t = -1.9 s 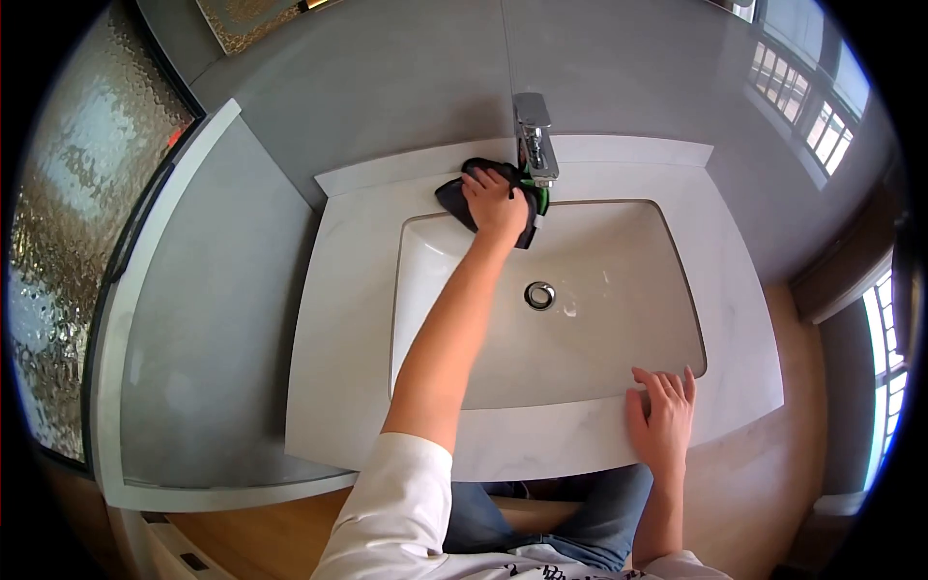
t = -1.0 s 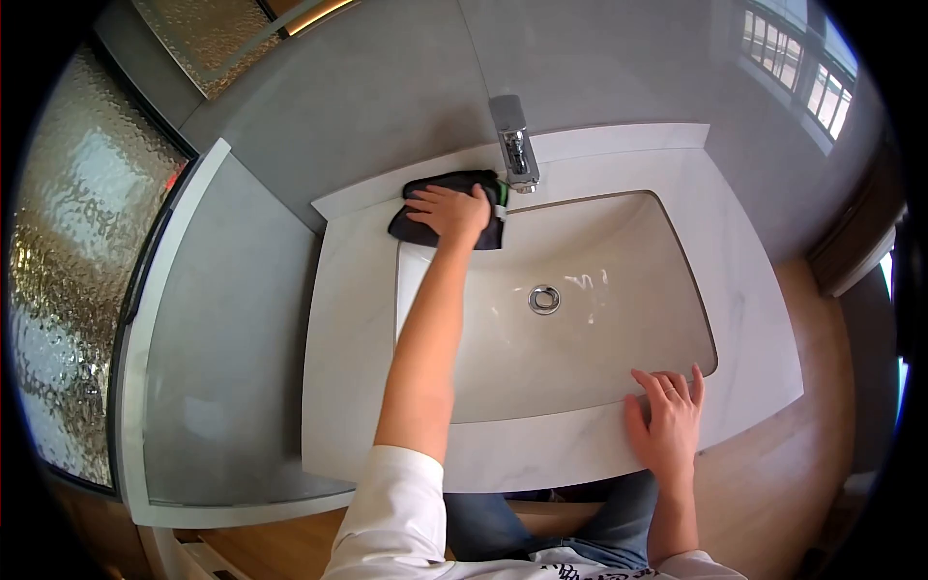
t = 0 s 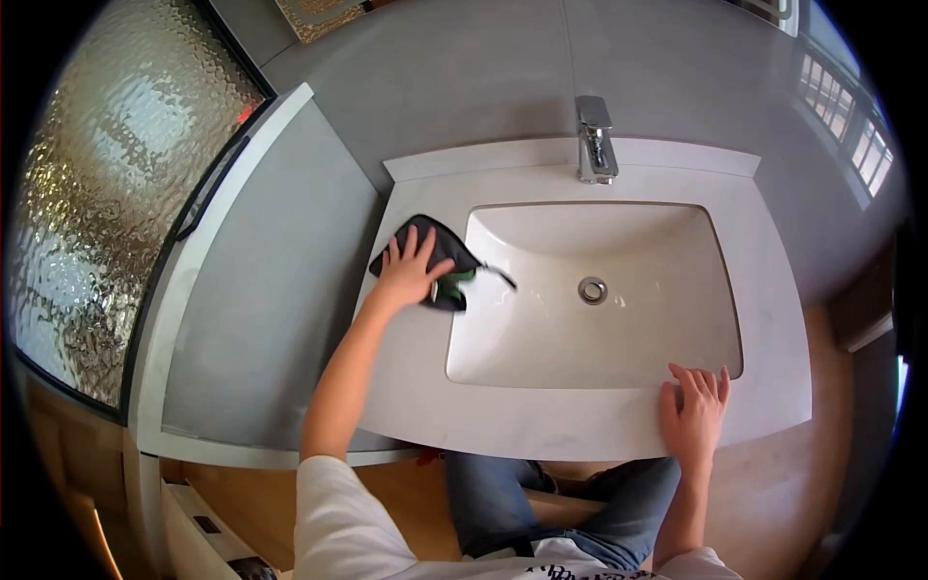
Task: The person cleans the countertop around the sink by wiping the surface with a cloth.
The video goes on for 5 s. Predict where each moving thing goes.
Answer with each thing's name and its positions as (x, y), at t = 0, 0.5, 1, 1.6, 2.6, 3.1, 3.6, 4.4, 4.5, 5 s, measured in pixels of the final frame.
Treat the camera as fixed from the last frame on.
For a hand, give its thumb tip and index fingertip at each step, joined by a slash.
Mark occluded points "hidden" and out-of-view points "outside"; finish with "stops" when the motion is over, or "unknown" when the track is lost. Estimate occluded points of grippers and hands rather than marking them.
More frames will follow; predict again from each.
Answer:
dark gray and green cleaning cloth: (426, 264) (443, 219) (433, 253) (408, 374) (421, 204) (408, 360) (408, 316) (423, 276) (415, 313) (405, 412)
left hand: (449, 270)/(429, 234) (468, 195)/(435, 186) (461, 235)/(436, 213) (443, 376)/(413, 325) (444, 185)/(400, 181) (444, 365)/(418, 317) (445, 319)/(406, 273) (458, 273)/(419, 239) (452, 314)/(413, 271) (440, 426)/(405, 378)

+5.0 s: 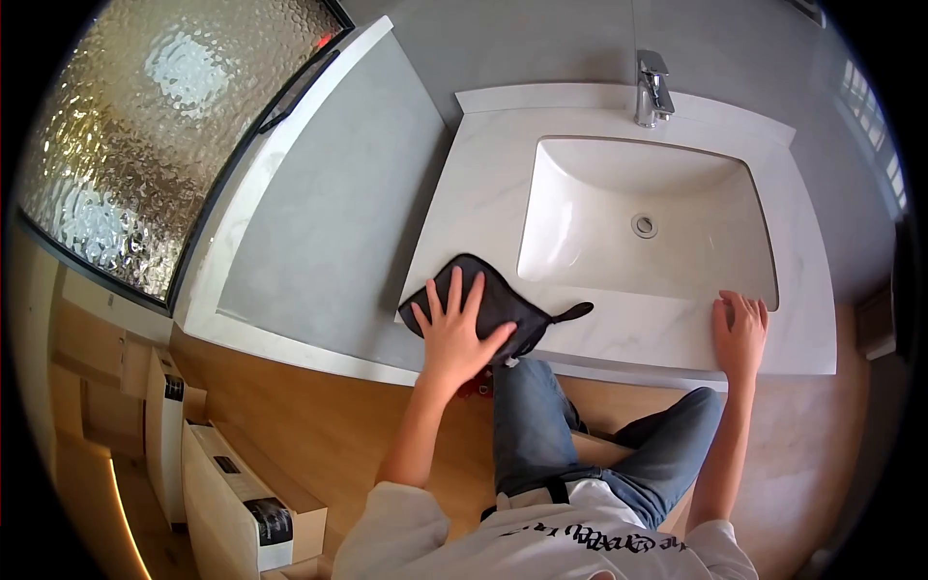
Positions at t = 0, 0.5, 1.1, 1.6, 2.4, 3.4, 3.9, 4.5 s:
dark gray and green cleaning cloth: (476, 312) (479, 183) (468, 193) (439, 315) (628, 325) (783, 340) (781, 223) (780, 166)
left hand: (509, 328)/(478, 277) (503, 169)/(463, 154) (476, 179)/(441, 166) (455, 320)/(424, 289) (663, 333)/(647, 281) (706, 347)/(704, 303) (703, 348)/(705, 303) (699, 351)/(705, 303)
right hand: (723, 303)/(726, 297) (723, 302)/(727, 294) (721, 301)/(725, 295) (722, 301)/(727, 296) (705, 331)/(703, 315) (755, 325)/(801, 327) (749, 210)/(787, 195) (750, 141)/(788, 146)

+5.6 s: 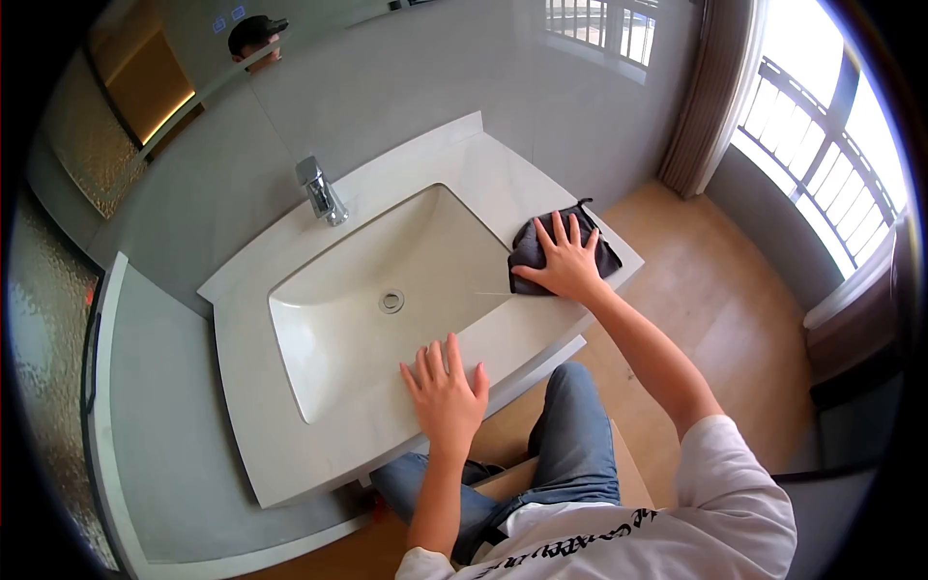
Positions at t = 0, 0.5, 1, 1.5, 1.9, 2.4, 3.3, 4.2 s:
dark gray and green cleaning cloth: (563, 252) (489, 183) (473, 160) (534, 217) (578, 290) (507, 198) (529, 215) (482, 174)
right hand: (516, 271)/(541, 220) (449, 193)/(478, 157) (437, 169)/(469, 139) (493, 231)/(519, 189) (539, 312)/(568, 262) (466, 214)/(498, 172) (488, 233)/(514, 187) (441, 186)/(480, 150)

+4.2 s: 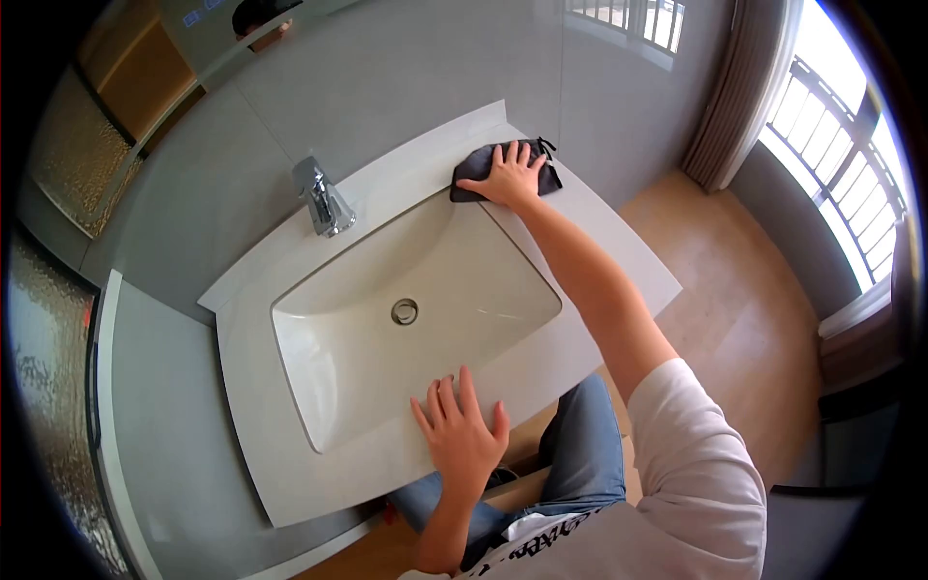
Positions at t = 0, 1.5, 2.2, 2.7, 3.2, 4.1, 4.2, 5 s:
dark gray and green cleaning cloth: (506, 173) (581, 331) (440, 183) (434, 184) (526, 214) (549, 227) (547, 225) (599, 267)
right hand: (460, 186)/(504, 144) (544, 358)/(569, 296) (400, 183)/(425, 159) (408, 181)/(430, 158) (509, 220)/(513, 189) (510, 234)/(538, 190) (512, 228)/(537, 189) (566, 268)/(593, 224)

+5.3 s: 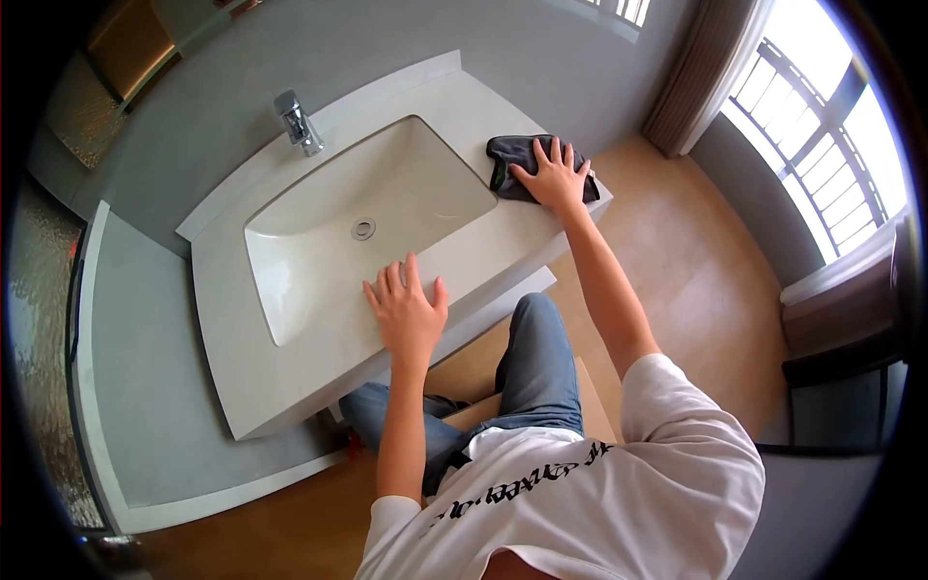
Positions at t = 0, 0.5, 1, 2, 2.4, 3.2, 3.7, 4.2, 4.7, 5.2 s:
dark gray and green cleaning cloth: (541, 170) (566, 195) (541, 206) (553, 209) (501, 253) (411, 289) (465, 257) (295, 373) (278, 392) (257, 398)
right hand: (511, 170)/(539, 142) (544, 187)/(573, 160) (520, 214)/(523, 184) (552, 215)/(548, 212) (497, 267)/(493, 253) (396, 321)/(383, 293) (534, 184)/(546, 162) (534, 185)/(548, 162) unknown

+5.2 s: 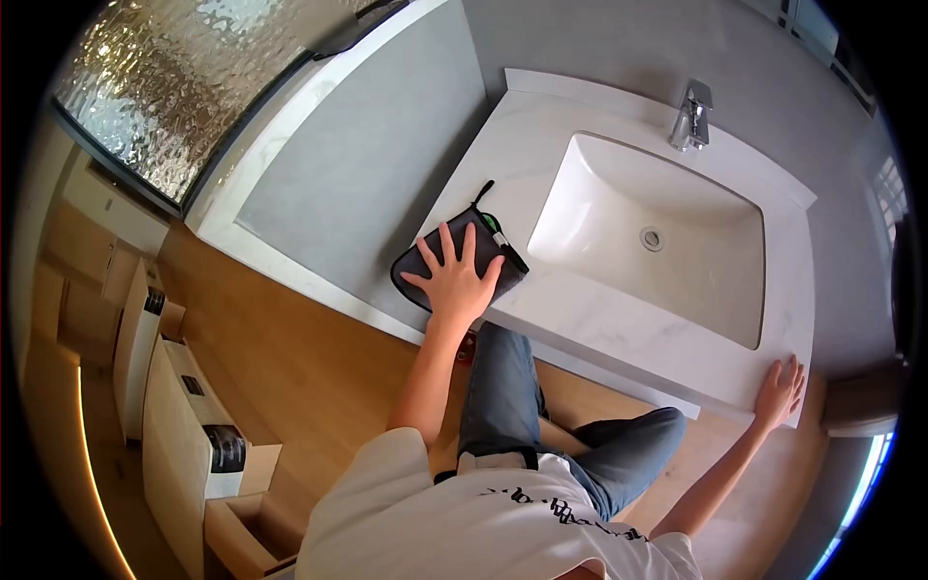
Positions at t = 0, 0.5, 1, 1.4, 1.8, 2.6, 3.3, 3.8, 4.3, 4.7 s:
dark gray and green cleaning cloth: (461, 264) (483, 227) (484, 244) (528, 151) (536, 112) (659, 159) (721, 176) (795, 223) (789, 240) (785, 318)
left hand: (498, 261)/(467, 229) (523, 233)/(507, 194) (517, 271)/(492, 217) (561, 168)/(533, 132) (559, 108)/(524, 92) (676, 158)/(661, 141) (736, 178)/(731, 167) (804, 235)/(806, 220) (804, 259)/(799, 229) (793, 340)/(784, 306)

